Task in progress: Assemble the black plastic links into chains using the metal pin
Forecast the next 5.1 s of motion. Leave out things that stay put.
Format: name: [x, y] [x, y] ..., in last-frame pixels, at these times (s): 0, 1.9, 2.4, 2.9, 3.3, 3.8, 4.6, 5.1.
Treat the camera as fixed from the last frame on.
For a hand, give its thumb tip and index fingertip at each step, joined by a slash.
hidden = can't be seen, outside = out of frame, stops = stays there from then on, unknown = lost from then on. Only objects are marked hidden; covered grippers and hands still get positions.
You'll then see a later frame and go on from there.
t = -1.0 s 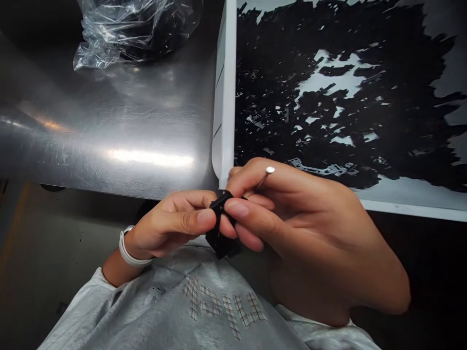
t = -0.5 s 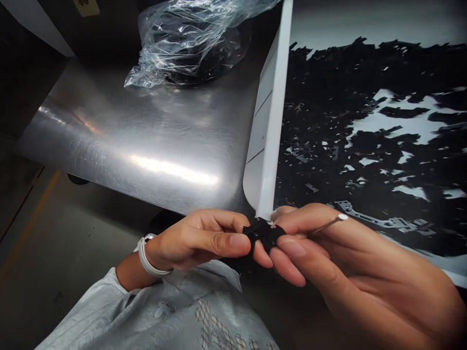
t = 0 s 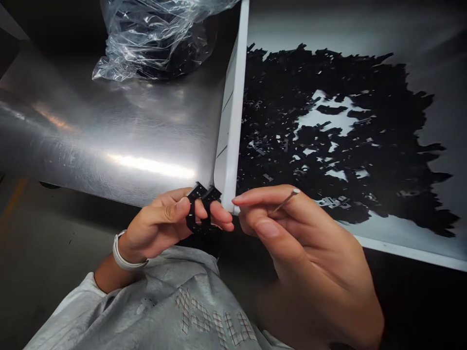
thin metal pin: [285, 201] hidden [268, 262] [268, 262] [266, 257] [265, 260] [332, 256] [290, 233]
black plastic link: [193, 207] [189, 195] [189, 200] [192, 202] [199, 196] [214, 205] [274, 220] [237, 201]
black plastic link: [207, 206] [204, 198] [206, 201] [210, 197] [214, 193] [221, 185] [212, 210] [200, 213]
left hand: [190, 195]/[203, 216] [191, 192]/[209, 206] [194, 198]/[213, 210] [188, 195]/[207, 213] [205, 193]/[222, 210] [204, 196]/[235, 203] [218, 228]/[207, 188] [222, 238]/[214, 210]

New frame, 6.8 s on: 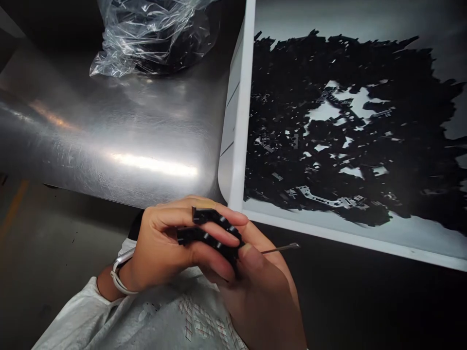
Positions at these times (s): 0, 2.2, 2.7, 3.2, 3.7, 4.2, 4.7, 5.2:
thin metal pin: [274, 250] hidden hidden [269, 247] [261, 247] [262, 252] [259, 253] [263, 250]
black plastic link: [217, 219] [284, 100] outside hidden hidden hidden hidden hidden
black plastic link: [207, 238] [254, 130] [204, 9] hidden hidden hidden hidden hidden
left hand: [236, 276]/[245, 244] [316, 182]/[317, 146] [255, 9]/[221, 16] outside [268, 154]/[277, 155] [283, 127]/[259, 126] [245, 127]/[244, 135] [255, 124]/[252, 126]

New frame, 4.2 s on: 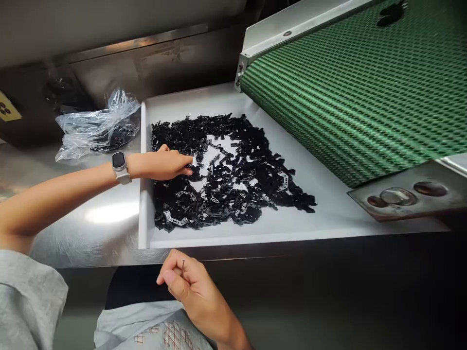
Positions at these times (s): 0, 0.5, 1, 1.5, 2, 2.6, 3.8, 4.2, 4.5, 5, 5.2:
thin metal pin: [182, 268] [182, 271] [186, 267] [195, 261] [201, 266] [148, 247] [139, 247] [141, 251] [146, 253] stops
black plastic link: hidden hidden hidden hidden hidden [112, 236] [98, 240] [90, 234] [102, 234] [95, 239] [93, 249]
left hand: [189, 171]/[180, 172] [171, 174]/[175, 178] [174, 173]/[176, 173] [172, 170]/[176, 176] [174, 177]/[176, 181] [126, 243]/[123, 249] [95, 226]/[108, 247] [86, 221]/[106, 229] [109, 226]/[115, 230] [96, 234]/[118, 226] [102, 241]/[112, 233]
right hand: [161, 266]/[160, 285] [160, 267]/[160, 286] [164, 265]/[165, 284] [172, 256]/[171, 275] [179, 260]/[179, 280] [113, 249]/[121, 231] [116, 248]/[119, 249] [117, 249]/[121, 251] [120, 251]/[122, 254] [121, 249]/[120, 248] [122, 247]/[122, 246]

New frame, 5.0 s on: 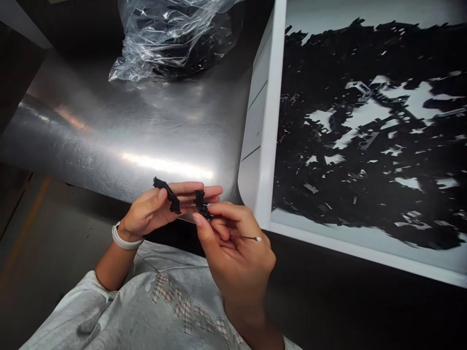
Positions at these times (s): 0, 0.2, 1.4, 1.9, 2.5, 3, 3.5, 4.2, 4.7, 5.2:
thin metal pin: [242, 237] [238, 231] [234, 204] [232, 202] [229, 203] [216, 199] [224, 193] [227, 179] [232, 204] [229, 207]
black plastic link: [168, 193] [164, 204] [167, 183] [165, 186] [165, 190] [170, 198] [171, 209] [162, 197] [157, 201] [154, 196]
black plastic link: [202, 204] [202, 200] [204, 190] [203, 194] [196, 201] [193, 204] [189, 210] [176, 197] [170, 197] [169, 194]
left hand: [168, 187]/[203, 187] [174, 197]/[190, 193] [163, 180]/[165, 174] [162, 183]/[171, 187] [164, 180]/[169, 199] [170, 192]/[165, 216] [167, 199]/[169, 228] [161, 186]/[163, 210] [155, 191]/[158, 219] [155, 191]/[164, 218]
right hand: [193, 212]/[196, 213] [191, 210]/[197, 210] [197, 193]/[205, 199] [205, 192]/[197, 197] [192, 199]/[185, 197] [190, 199]/[180, 189] [190, 190]/[191, 193] [218, 175]/[195, 189] [210, 193]/[190, 192] [196, 196]/[182, 203]

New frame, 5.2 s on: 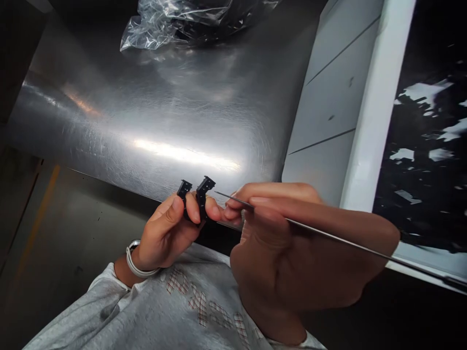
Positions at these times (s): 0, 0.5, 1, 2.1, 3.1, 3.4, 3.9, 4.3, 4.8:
thin metal pin: [310, 228] [303, 220] [299, 216] [300, 209] [297, 213] [286, 228] [306, 203] [301, 203] [296, 203]
left hand: [184, 192]/[194, 225] [186, 189]/[200, 220] [185, 190]/[206, 223] [184, 194]/[204, 228] [176, 195]/[191, 232] [178, 194]/[191, 229] [188, 188]/[202, 222] [188, 188]/[206, 223] [188, 190]/[210, 221]
right hand: [247, 204]/[223, 211] [245, 193]/[232, 208] [243, 186]/[232, 197] [233, 181]/[229, 208] [235, 186]/[215, 199] [223, 191]/[212, 207] [217, 191]/[221, 171] unknown

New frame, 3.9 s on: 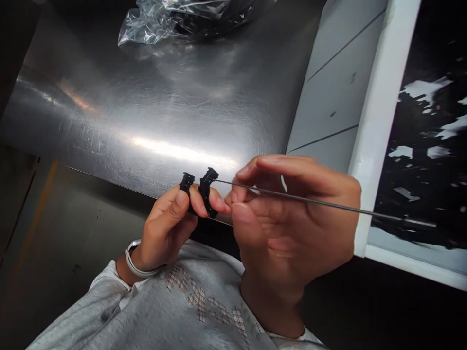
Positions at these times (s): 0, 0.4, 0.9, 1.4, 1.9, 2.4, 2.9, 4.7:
thin metal pin: [310, 201] [304, 201] [298, 201] [303, 197] [300, 204] [297, 212] hidden [297, 222]
black plastic link: [185, 189] [186, 190] [188, 190] [189, 190] [185, 189] [187, 191] [182, 188] [197, 208]
black plastic link: [205, 190] [205, 191] [207, 192] [208, 192] [203, 191] [206, 193] [200, 191] [218, 208]
left hand: [189, 186]/[202, 220] [188, 187]/[206, 222] [188, 188]/[210, 219] [188, 189]/[208, 219] [185, 190]/[204, 220] [189, 186]/[202, 220] [184, 184]/[192, 218] [200, 192]/[186, 235]

